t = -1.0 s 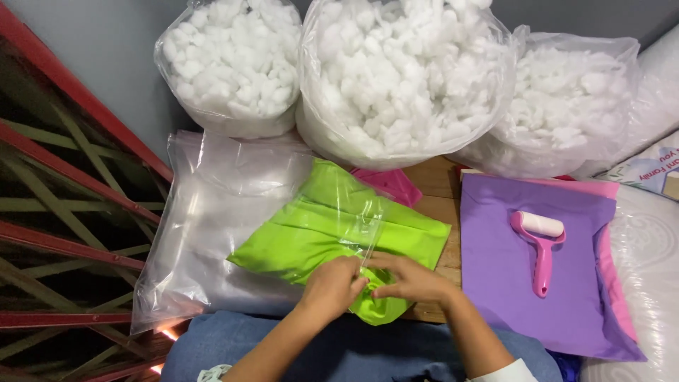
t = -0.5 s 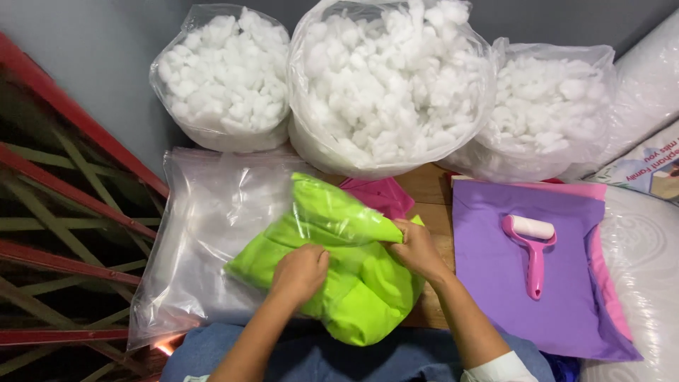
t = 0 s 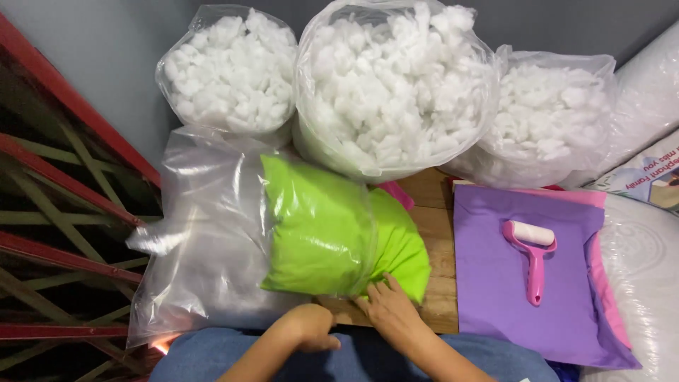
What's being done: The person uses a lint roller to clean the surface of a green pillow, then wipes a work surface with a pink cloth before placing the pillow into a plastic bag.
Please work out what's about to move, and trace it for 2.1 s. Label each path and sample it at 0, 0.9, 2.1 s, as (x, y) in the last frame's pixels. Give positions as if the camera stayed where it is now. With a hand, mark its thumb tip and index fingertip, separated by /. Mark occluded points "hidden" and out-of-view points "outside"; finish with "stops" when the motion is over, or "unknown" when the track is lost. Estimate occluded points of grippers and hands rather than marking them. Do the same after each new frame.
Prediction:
green pillow: (342, 236) (332, 247) (317, 268)
clear plastic bag: (271, 221) (267, 231) (268, 239)
left hand: (341, 347)/(322, 334) (338, 289)/(342, 290) (358, 253)/(342, 229)
right hand: (367, 304)/(352, 292) (365, 278)/(352, 265) (370, 246)/(379, 227)

